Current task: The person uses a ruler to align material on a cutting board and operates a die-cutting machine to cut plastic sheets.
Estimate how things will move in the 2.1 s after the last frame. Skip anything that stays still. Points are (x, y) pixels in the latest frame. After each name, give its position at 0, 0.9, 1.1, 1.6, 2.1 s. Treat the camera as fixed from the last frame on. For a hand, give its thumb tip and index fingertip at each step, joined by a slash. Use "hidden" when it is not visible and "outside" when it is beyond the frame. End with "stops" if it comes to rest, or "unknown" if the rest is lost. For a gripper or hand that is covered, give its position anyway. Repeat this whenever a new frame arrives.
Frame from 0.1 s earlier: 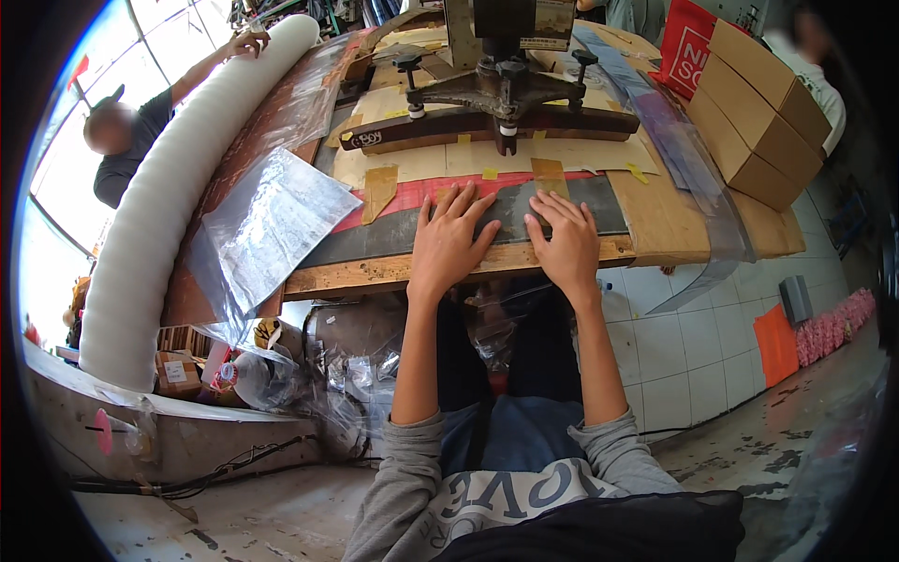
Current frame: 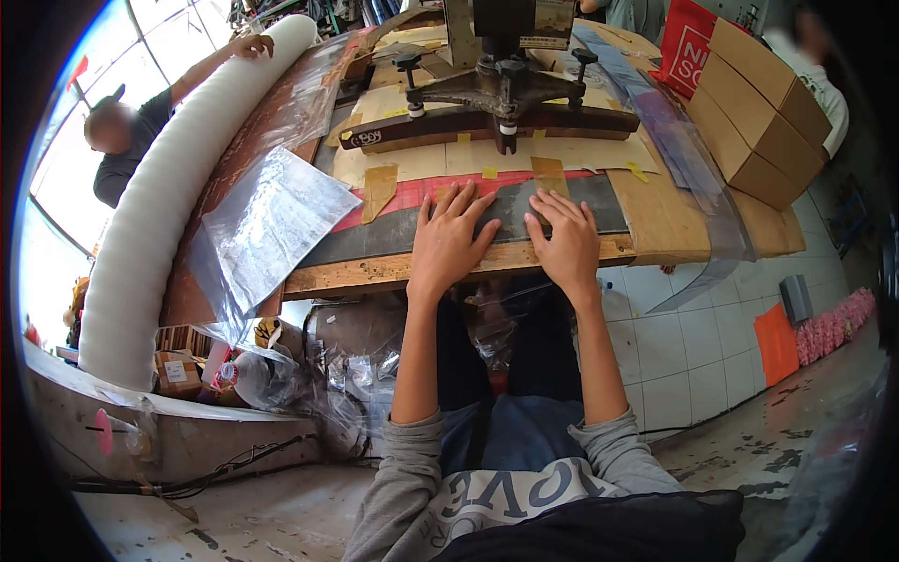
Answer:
stack of clear plastic sheets: (274, 226) (265, 224) (263, 221) (257, 223) (510, 272)
left hand: (494, 224)/(488, 193) (264, 287)/(253, 263) (262, 288)/(251, 264) (238, 285)/(235, 262) (238, 295)/(231, 273)

